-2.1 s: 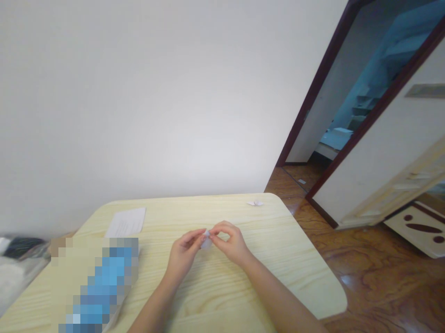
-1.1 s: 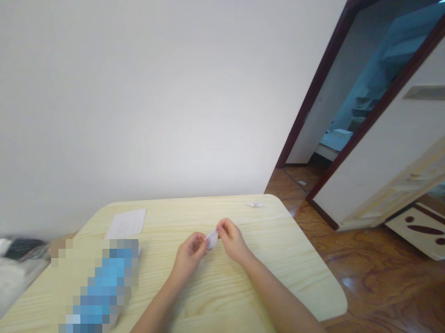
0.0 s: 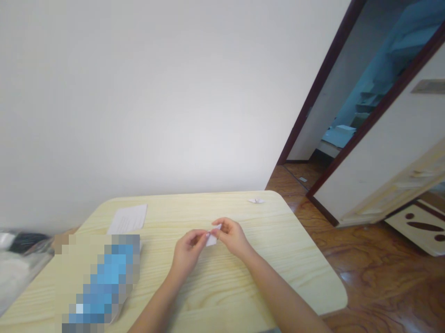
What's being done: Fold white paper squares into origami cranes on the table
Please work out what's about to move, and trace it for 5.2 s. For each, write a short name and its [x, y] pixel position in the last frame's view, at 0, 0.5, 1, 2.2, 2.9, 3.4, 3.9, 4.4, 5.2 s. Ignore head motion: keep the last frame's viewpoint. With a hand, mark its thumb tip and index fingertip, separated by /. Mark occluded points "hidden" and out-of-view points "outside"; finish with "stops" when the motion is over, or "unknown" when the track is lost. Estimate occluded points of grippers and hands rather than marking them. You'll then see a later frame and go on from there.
folded white origami paper: [212, 238] [208, 231] [210, 227] [211, 231] [210, 233] [206, 235] [207, 239] [208, 238] [210, 236]
left hand: [208, 234]/[208, 235] [205, 231]/[205, 234] [208, 235]/[204, 233] [209, 236]/[208, 232] [203, 227]/[206, 227] [203, 230]/[203, 224] [205, 234]/[207, 227] stops
right hand: [211, 231]/[212, 227] [209, 235]/[214, 228] [213, 233]/[216, 227] [212, 233]/[214, 234] [218, 230]/[214, 232] [214, 237]/[209, 234] [214, 240]/[210, 238] [216, 238]/[212, 238] [217, 230]/[216, 233]

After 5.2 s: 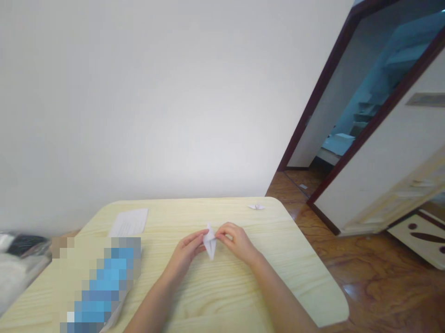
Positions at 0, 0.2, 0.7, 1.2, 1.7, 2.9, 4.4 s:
left hand: [205, 237]/[210, 232] [208, 240]/[210, 232] [208, 239]/[207, 234] [207, 239]/[203, 232] [207, 239]/[207, 241] [203, 234]/[202, 235] [209, 271]/[207, 247]
right hand: [218, 236]/[216, 238] [217, 235]/[216, 238] [215, 237]/[215, 239] [213, 236]/[212, 241] [212, 237]/[212, 240] [213, 246]/[216, 235] [220, 237]/[222, 239]

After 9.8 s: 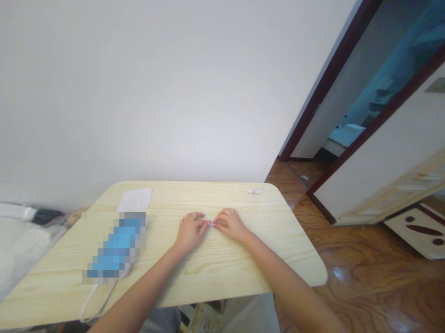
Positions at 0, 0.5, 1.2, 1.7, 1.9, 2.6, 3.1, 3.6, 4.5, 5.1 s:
left hand: [209, 223]/[211, 223] [210, 223]/[211, 223] [210, 223]/[211, 223] [211, 222]/[212, 222] [211, 223]/[211, 222] [211, 223]/[214, 222] [207, 235]/[216, 225] [203, 238]/[215, 225] [211, 226]/[214, 223] [205, 217]/[208, 212]

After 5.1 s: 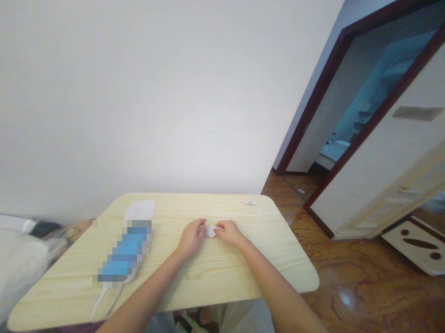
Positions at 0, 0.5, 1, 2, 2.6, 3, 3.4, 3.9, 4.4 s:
left hand: [205, 226]/[207, 222] [209, 235]/[211, 236] [209, 232]/[210, 234] [209, 230]/[208, 232] [209, 231]/[208, 232] [208, 231]/[205, 229] [210, 234]/[214, 234] [215, 243]/[215, 240] [205, 239]/[215, 235]
right hand: [217, 229]/[215, 232] [216, 231]/[214, 232] [216, 231]/[215, 232] [215, 230]/[217, 232] [215, 232]/[217, 231] [216, 232]/[218, 227] [218, 232]/[218, 229] [224, 239]/[220, 237] [219, 240]/[216, 238]

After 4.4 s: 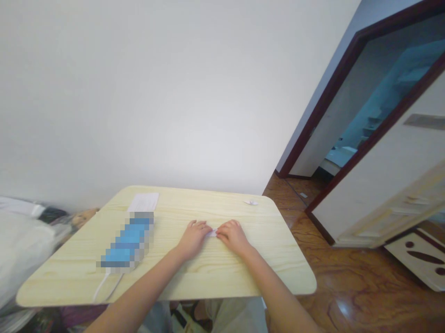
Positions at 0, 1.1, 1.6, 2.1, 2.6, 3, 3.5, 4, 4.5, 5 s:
left hand: [205, 235]/[215, 232] [210, 232]/[209, 235] [211, 232]/[209, 234] [210, 232]/[208, 235] [211, 232]/[213, 228] [212, 245]/[216, 233] [213, 246]/[217, 233] [212, 246]/[216, 232] [213, 238]/[215, 232] [210, 232]/[210, 232]
right hand: [218, 236]/[216, 234] [217, 231]/[217, 233] [217, 231]/[218, 234] [218, 233]/[218, 235] [217, 233]/[221, 227] [216, 233]/[222, 225] [222, 232]/[226, 226] [222, 227]/[226, 225] [224, 235]/[223, 230] [220, 227]/[218, 226]

